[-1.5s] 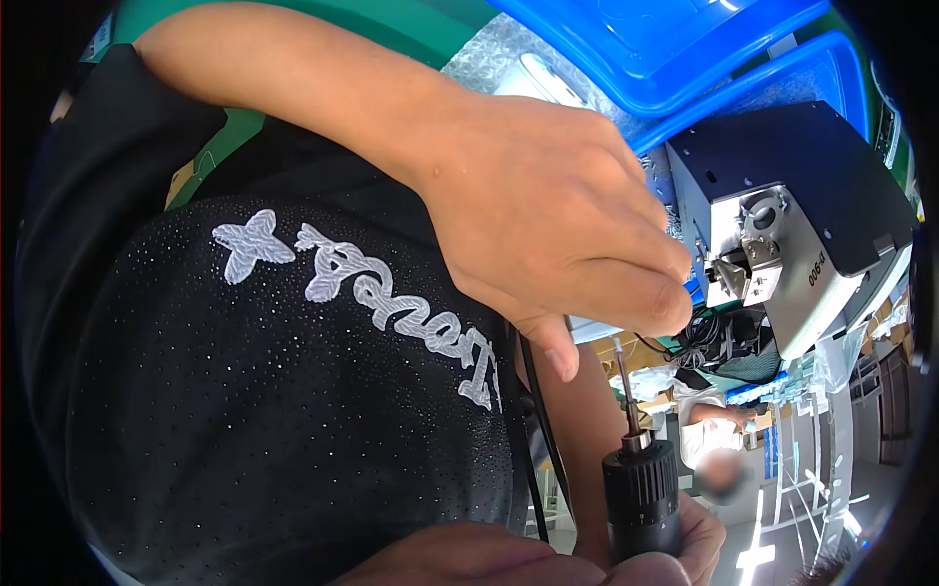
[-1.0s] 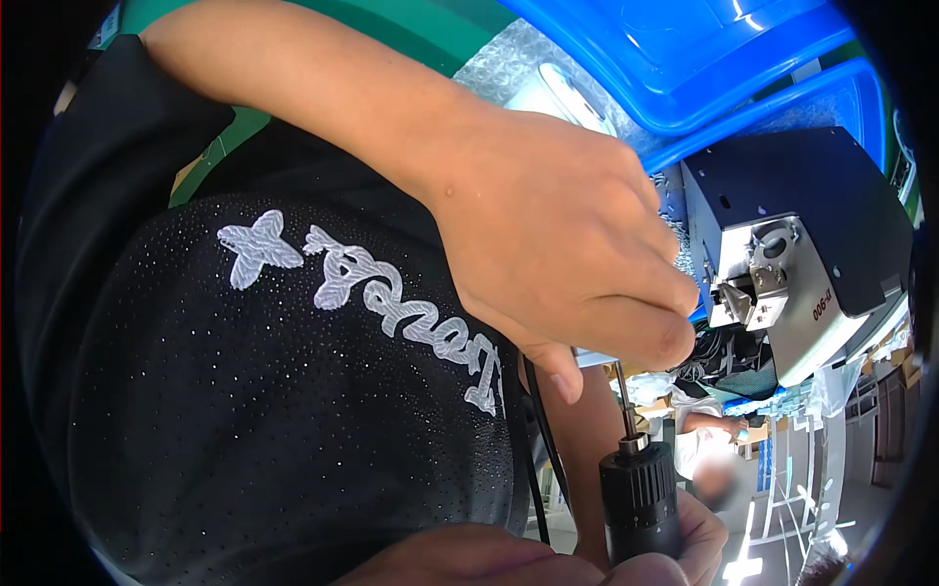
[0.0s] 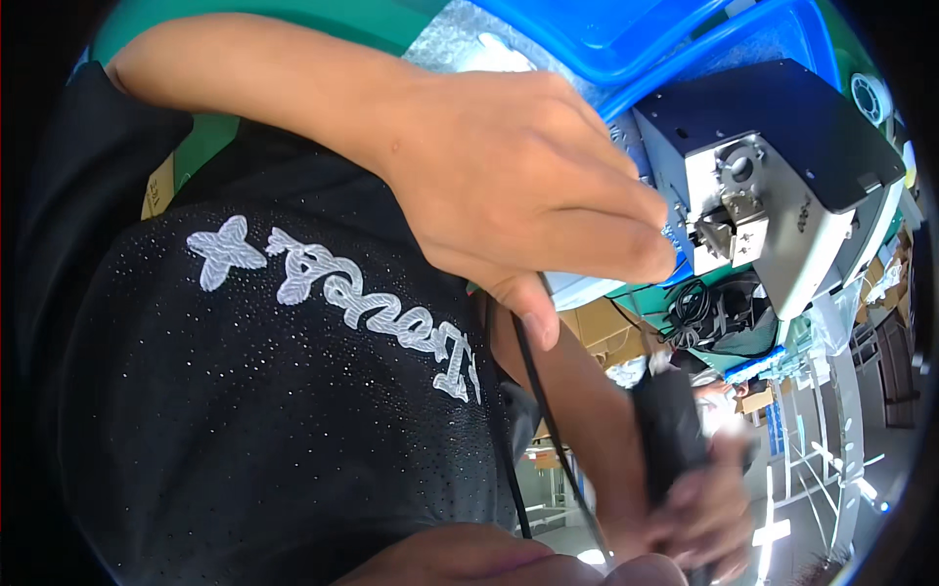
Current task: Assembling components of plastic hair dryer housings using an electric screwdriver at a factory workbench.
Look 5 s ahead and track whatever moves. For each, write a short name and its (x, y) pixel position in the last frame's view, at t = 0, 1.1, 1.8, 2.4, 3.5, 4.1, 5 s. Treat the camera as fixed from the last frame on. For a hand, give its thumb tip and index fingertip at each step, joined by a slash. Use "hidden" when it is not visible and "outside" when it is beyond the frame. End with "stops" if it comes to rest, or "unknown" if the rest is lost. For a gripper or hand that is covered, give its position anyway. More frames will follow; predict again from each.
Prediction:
black electric screwdriver: (675, 454) (634, 473) hidden hidden (510, 477) (683, 467) (744, 451)
pale blue plastic housing: hidden hidden hidden hidden (429, 177) (548, 177) (591, 217)
small white plastic end cap: hidden hidden hidden hidden (555, 320) (594, 216) (624, 266)
left hand: (533, 361)/(639, 257) (560, 359)/(637, 266) unknown
right hand: outside/(729, 559) outside unknown

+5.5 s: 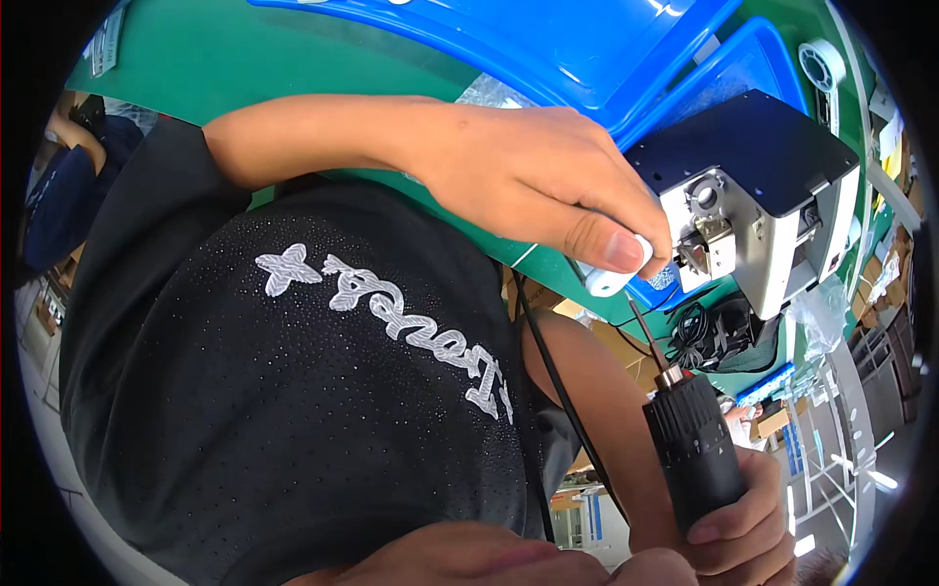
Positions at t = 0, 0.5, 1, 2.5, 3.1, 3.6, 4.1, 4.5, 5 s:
black electric screwdriver: (701, 469) (702, 433) (737, 433) (718, 438) (700, 397) outside outside (732, 188) (599, 472)
pale blue plastic housing: (580, 234) (571, 224) (570, 230) (565, 219) (477, 165) hidden hidden hidden hidden
pale blue plastic housing: hidden hidden hidden hidden hidden hidden (116, 48) (88, 123) (636, 270)
small white plastic end cap: (618, 268) (617, 281) (616, 277) (613, 293) (557, 276) hidden hidden hidden hidden
small white plastic end cap: hidden hidden hidden hidden hidden hidden outside outside (706, 288)
left hand: (632, 276)/(644, 266) (607, 312)/(626, 279) (558, 340)/(630, 264) (551, 350)/(622, 264) (511, 329)/(563, 231) unknown
right hand: outside/(702, 571) (768, 574)/(736, 557) outside/(788, 511) (792, 578)/(787, 553) (799, 543)/(805, 557) outside outside outside/(864, 126) (581, 342)/(714, 451)

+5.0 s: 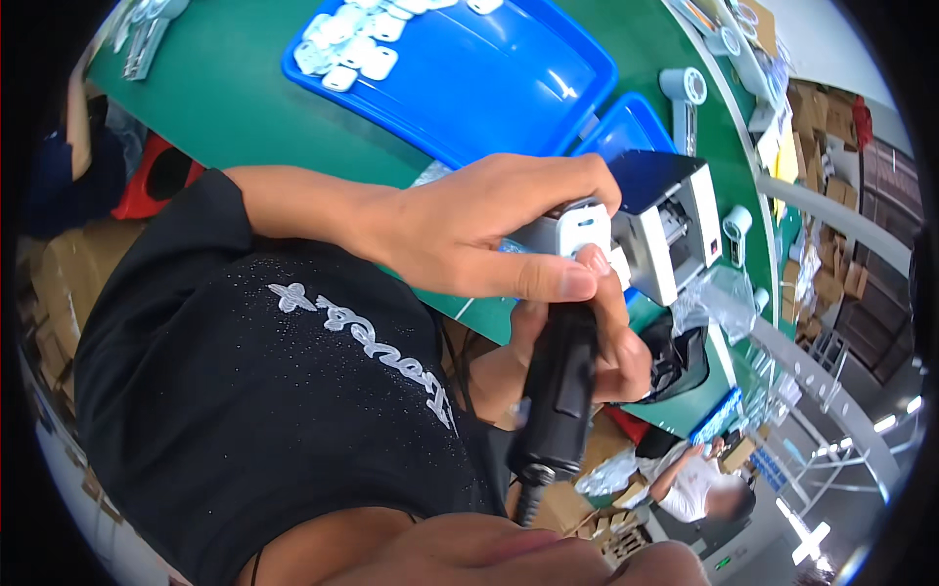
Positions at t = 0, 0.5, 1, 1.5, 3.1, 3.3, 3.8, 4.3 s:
black electric screwdriver: (558, 388) (686, 361) (690, 343) (625, 422) (613, 398) (611, 399) (648, 393) (601, 406)
pale blue plastic housing: (543, 234) (506, 270) (502, 288) (502, 287) (507, 303) stops
small white plastic end cap: (584, 234) (536, 289) (532, 304) (533, 299) (539, 310) stops
left hand: (576, 320)/(599, 224) (519, 321)/(559, 284) (510, 338)/(549, 296) (507, 336)/(549, 289) (511, 349)/(547, 297) (514, 347)/(549, 293) (512, 346)/(545, 292) (514, 345)/(536, 293)
right hand: (520, 293)/(635, 342) (714, 453)/(739, 332) (718, 458)/(731, 332) (716, 516)/(745, 488) (715, 473)/(723, 441) (720, 479)/(722, 449) (723, 488)/(699, 404) (699, 479)/(695, 458)

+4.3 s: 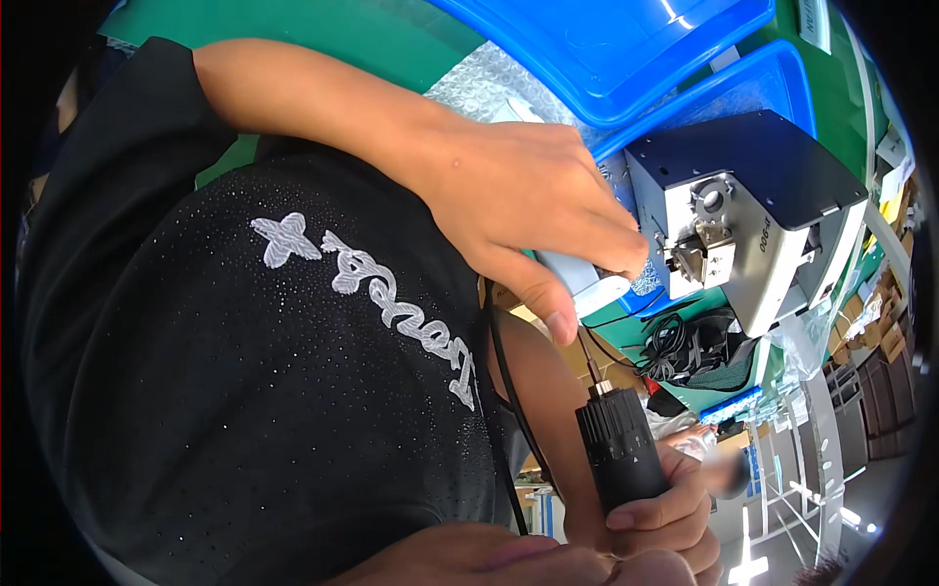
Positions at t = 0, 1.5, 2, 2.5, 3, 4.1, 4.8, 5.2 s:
black electric screwdriver: (627, 466) (583, 498) hidden outside hidden (624, 343) (605, 492) (655, 464)
pale blue plastic housing: (565, 256) (545, 196) hidden hidden hidden hidden hidden hidden
pale blue plastic housing: hidden hidden hidden hidden hidden (527, 244) (559, 247) (565, 251)
small white plastic end cap: hidden hidden hidden hidden outside (546, 312) (585, 282) (595, 288)
left hand: (549, 344)/(602, 267) (508, 380)/(600, 265) unknown

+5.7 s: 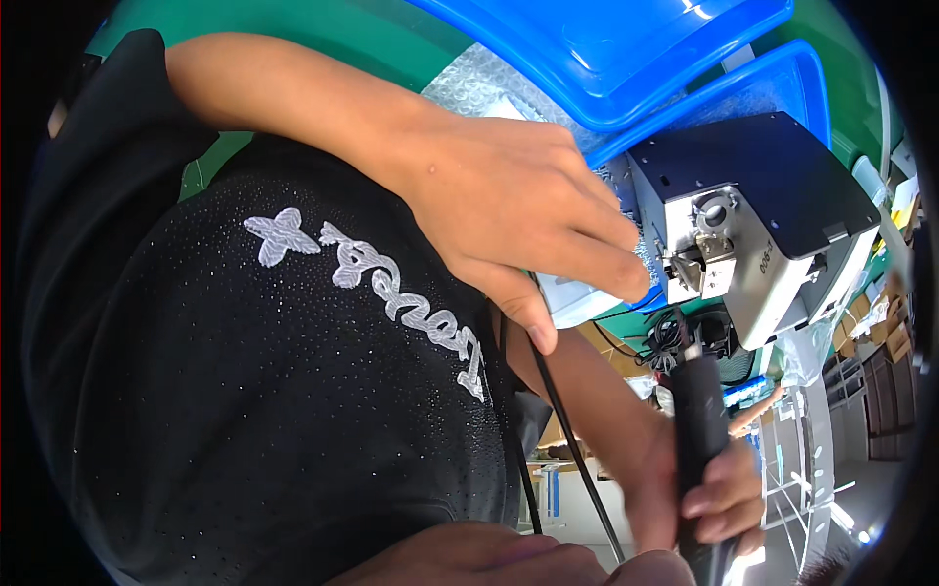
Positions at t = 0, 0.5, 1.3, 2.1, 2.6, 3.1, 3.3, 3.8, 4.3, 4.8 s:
black electric screwdriver: (704, 461) (716, 436) (649, 472) (673, 466) (687, 469) (557, 421) (548, 377) (537, 301) (553, 260) (523, 249)
pale blue plastic housing: (563, 271) (560, 268) (565, 267) (558, 249) (564, 250) (494, 308) (527, 242) (493, 211) (507, 172) (492, 177)
small white plastic end cap: (585, 309) (587, 301) (590, 305) (592, 293) (595, 293) (507, 350) (602, 191) (563, 204) (598, 142) (592, 155)
thin black metal hand tool: hidden hidden hidden hidden hidden hidden hidden (661, 306) (628, 366) (637, 280)
left hand: (526, 353)/(618, 286) (526, 348)/(618, 275) (526, 347)/(623, 283) (527, 337)/(626, 265) (527, 334)/(625, 267) (463, 409)/(661, 300) (599, 184)/(648, 251) (553, 223)/(568, 249) (604, 120)/(600, 201) (601, 142)/(588, 209)
right hand: outside/(769, 490) outside/(758, 518) outside/(698, 566) outside/(675, 561) outside/(700, 568) (503, 561)/(570, 561) (438, 399)/(562, 432) (675, 290)/(683, 293) (634, 373)/(637, 355) (665, 285)/(662, 293)

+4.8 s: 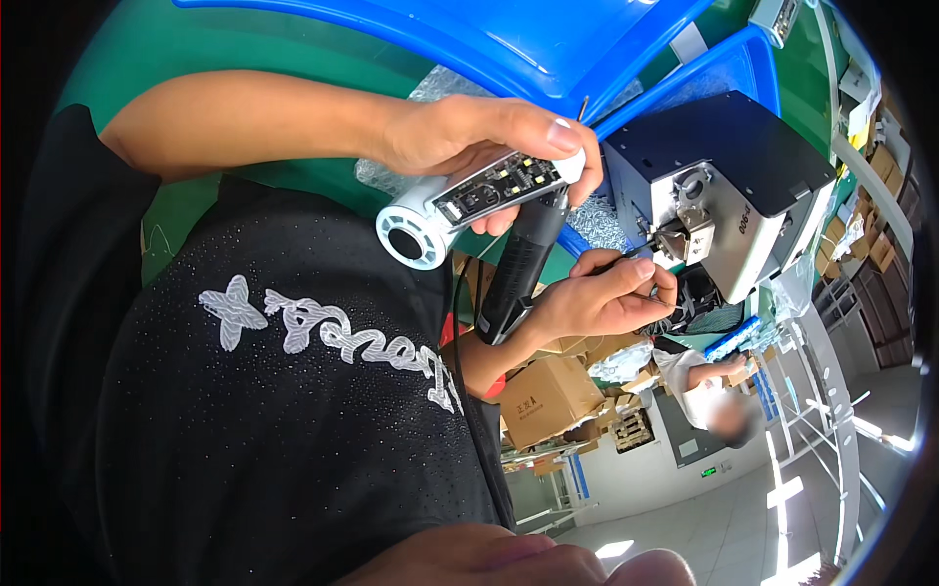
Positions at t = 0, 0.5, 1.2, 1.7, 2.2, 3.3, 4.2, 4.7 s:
black electric screwdriver: (522, 256) (515, 263) (526, 251) (531, 254) (537, 261) (602, 374) (633, 460) (638, 442)
pale blue plastic housing: (478, 193) (476, 193) (479, 193) (481, 192) (481, 197) (494, 286) (517, 272) (517, 277)
small white plastic end cap: (569, 157) (569, 157) (563, 153) (560, 151) (549, 153) (578, 253) (547, 305) (545, 307)
thin black metal hand tool: (624, 259) (633, 254) (639, 249) (621, 250) (621, 294) hidden hidden hidden
left hand: (580, 146)/(571, 205) (577, 146)/(569, 211) (578, 153)/(564, 209) (574, 153)/(556, 208) (559, 149)/(545, 206) (622, 316)/(635, 240) (494, 350)/(564, 273) (495, 349)/(565, 276)
right hand: (651, 258)/(649, 266) (639, 254)/(607, 256) (636, 253)/(613, 247) (617, 246)/(591, 248) (610, 298)/(589, 286) (586, 479)/(687, 424) (668, 566)/(692, 536) (709, 580)/(694, 553)

